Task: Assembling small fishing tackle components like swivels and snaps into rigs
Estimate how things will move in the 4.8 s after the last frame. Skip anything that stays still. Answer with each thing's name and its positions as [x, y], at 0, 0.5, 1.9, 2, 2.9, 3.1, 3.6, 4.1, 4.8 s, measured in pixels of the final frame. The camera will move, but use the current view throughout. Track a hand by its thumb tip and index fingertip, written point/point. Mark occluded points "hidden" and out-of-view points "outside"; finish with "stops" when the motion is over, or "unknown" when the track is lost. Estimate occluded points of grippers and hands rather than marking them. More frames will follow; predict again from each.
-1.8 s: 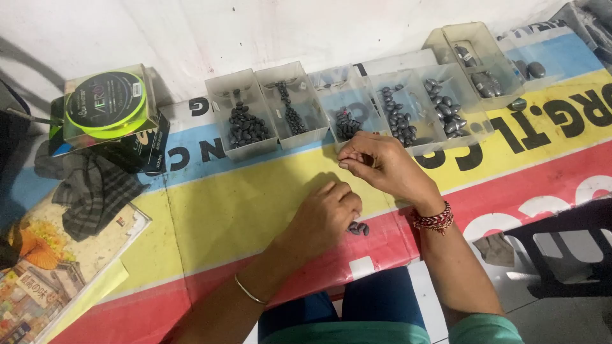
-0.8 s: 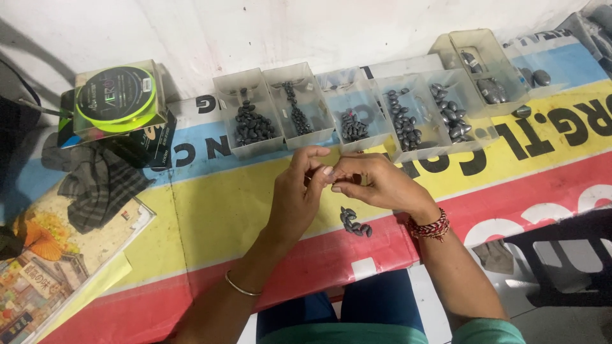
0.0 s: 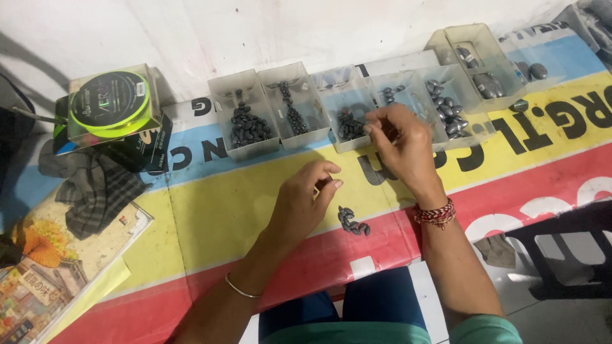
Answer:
small oval lead sinker: hidden hidden hidden [337, 212] [324, 180] [328, 181] [360, 131] hidden hidden
left hand: [338, 180]/[337, 168] [328, 184]/[332, 178] [341, 215]/[340, 211] [336, 209]/[334, 207] [322, 179]/[321, 171] [327, 181]/[324, 171] [324, 178]/[325, 167] [318, 172]/[322, 167] [331, 221]/[332, 207]
right hand: [368, 127]/[369, 117] [379, 119]/[380, 108] [355, 143]/[355, 138] [355, 143]/[353, 139] [332, 190]/[326, 178] [330, 189]/[325, 179] [362, 133]/[360, 122] [317, 191]/[320, 184] [360, 139]/[359, 137]

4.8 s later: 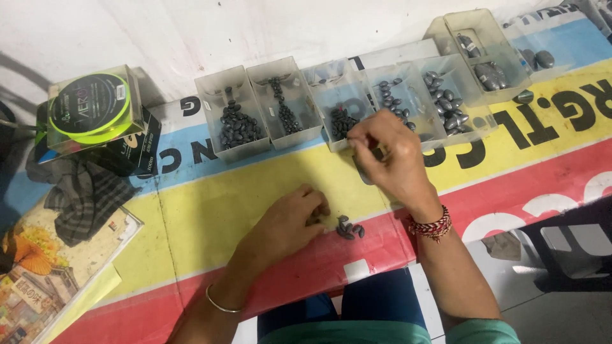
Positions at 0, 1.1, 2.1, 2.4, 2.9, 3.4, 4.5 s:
small oval lead sinker: [317, 219] [320, 175] hidden hidden hidden hidden hidden
small oval lead sinker: hidden hidden [343, 222] [327, 186] [326, 178] [360, 119] hidden
left hand: [324, 225]/[326, 210] [314, 177]/[311, 153] [343, 222]/[344, 220] [326, 189]/[325, 180] [320, 178]/[318, 164] [336, 203]/[338, 200] [339, 233]/[338, 227]
right hand: [351, 140]/[350, 138] [325, 175]/[318, 169] [346, 147]/[344, 140] [334, 174]/[324, 169] [331, 182]/[323, 175] [359, 118]/[361, 109] [350, 134]/[349, 129]

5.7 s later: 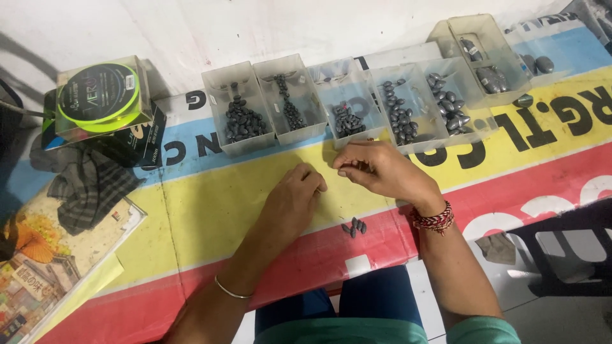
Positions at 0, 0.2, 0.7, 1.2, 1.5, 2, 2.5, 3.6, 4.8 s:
small oval lead sinker: [315, 180] [310, 172] [314, 174] [353, 125] hidden hidden hidden hidden hidden
small oval lead sinker: hidden hidden hidden hidden hidden [338, 202] [315, 178] [333, 175] [360, 128]
left hand: [317, 194]/[323, 190] [295, 173]/[301, 162] [303, 183]/[307, 170] [334, 210]/[341, 198] [345, 238]/[351, 227] [335, 209]/[338, 201] [314, 179]/[317, 175] [329, 180]/[326, 167] [366, 230]/[367, 220]
right hand: [341, 173]/[334, 169] [338, 169]/[332, 161] [320, 181]/[319, 180] [356, 126]/[351, 121] [356, 126]/[354, 122] [350, 142]/[347, 137] [349, 222]/[343, 215] [336, 181]/[335, 176] [361, 129]/[362, 126]

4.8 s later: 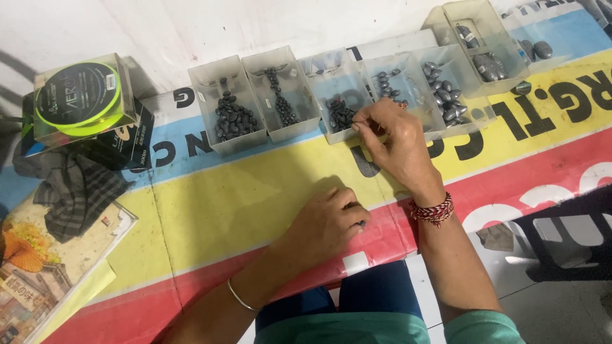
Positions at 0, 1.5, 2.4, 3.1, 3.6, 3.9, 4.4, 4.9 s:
small oval lead sinker: [356, 194] [356, 194] [356, 194] [356, 194] [356, 194] [351, 182] [343, 161] hidden
small oval lead sinker: [362, 225] hidden [328, 174] [346, 135] hidden hidden hidden hidden
left hand: [363, 226]/[364, 216] [327, 194]/[333, 191] [318, 175]/[323, 172] [321, 175]/[322, 165] [324, 188]/[331, 181] [324, 187]/[326, 181] [327, 185]/[328, 186] [324, 173]/[323, 167]
right hand: [356, 123]/[357, 120] [337, 169]/[340, 169] [331, 178]/[333, 174] [343, 136]/[348, 132] [359, 111]/[360, 107] [354, 197]/[349, 196] [343, 169]/[341, 167] [332, 170]/[325, 164]

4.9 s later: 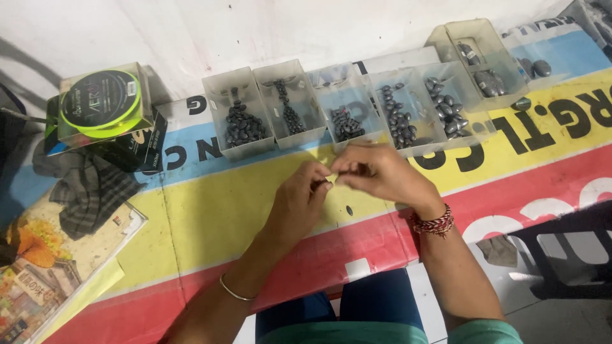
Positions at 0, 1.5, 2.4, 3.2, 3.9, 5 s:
translucent plastic bin: [406, 111] [406, 111] [406, 111] [406, 111] [422, 176] [372, 180]
batch of medium oval lead sinkers: [399, 121] [399, 121] [399, 121] [399, 121] [416, 182] [370, 187]
small oval lead sinker: [349, 210] [327, 177] hidden hidden hidden hidden
left hand: [328, 181]/[327, 175] [323, 173]/[322, 171] [328, 196]/[329, 193] [333, 202]/[335, 200] [348, 216]/[335, 174] [356, 245]/[333, 167]
right hand: [335, 178]/[329, 172] [329, 185]/[325, 169] [405, 113]/[406, 108] [411, 172]/[417, 145] [416, 231]/[435, 205] [382, 231]/[391, 210]

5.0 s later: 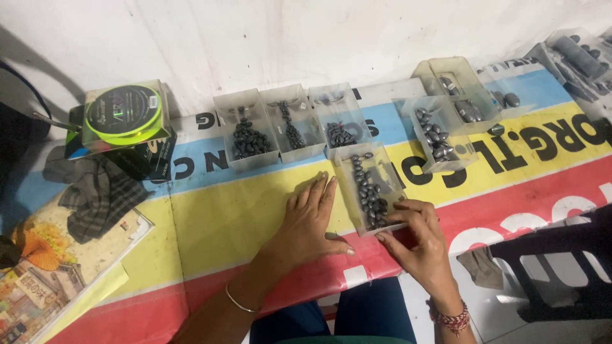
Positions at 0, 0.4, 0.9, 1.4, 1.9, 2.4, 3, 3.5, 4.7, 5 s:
translucent plastic bin: [371, 189] [369, 191] [340, 191] [332, 192] [311, 199] [366, 177] [402, 157] [408, 156] stops
batch of medium oval lead sinkers: [369, 196] [368, 199] [337, 202] [329, 206] stops
medium oval lead sinker: hidden hidden hidden hidden hidden hidden [344, 209] hidden [334, 184] [334, 185]
left hand: [355, 252]/[334, 179] [360, 255]/[329, 173] [357, 253]/[324, 175] [343, 227]/[321, 174] [338, 227]/[335, 199] [356, 245]/[323, 174] [323, 198]/[300, 160] [318, 202]/[321, 186] [310, 199]/[310, 185] [313, 196]/[314, 184]
right hand: [380, 237]/[388, 218] [379, 244]/[385, 228] [357, 245]/[354, 227] [340, 236]/[354, 205] [327, 246]/[319, 227] [383, 234]/[401, 213] [431, 189]/[452, 171] [351, 213]/[346, 211] [336, 187]/[330, 178] [334, 189]/[331, 179]

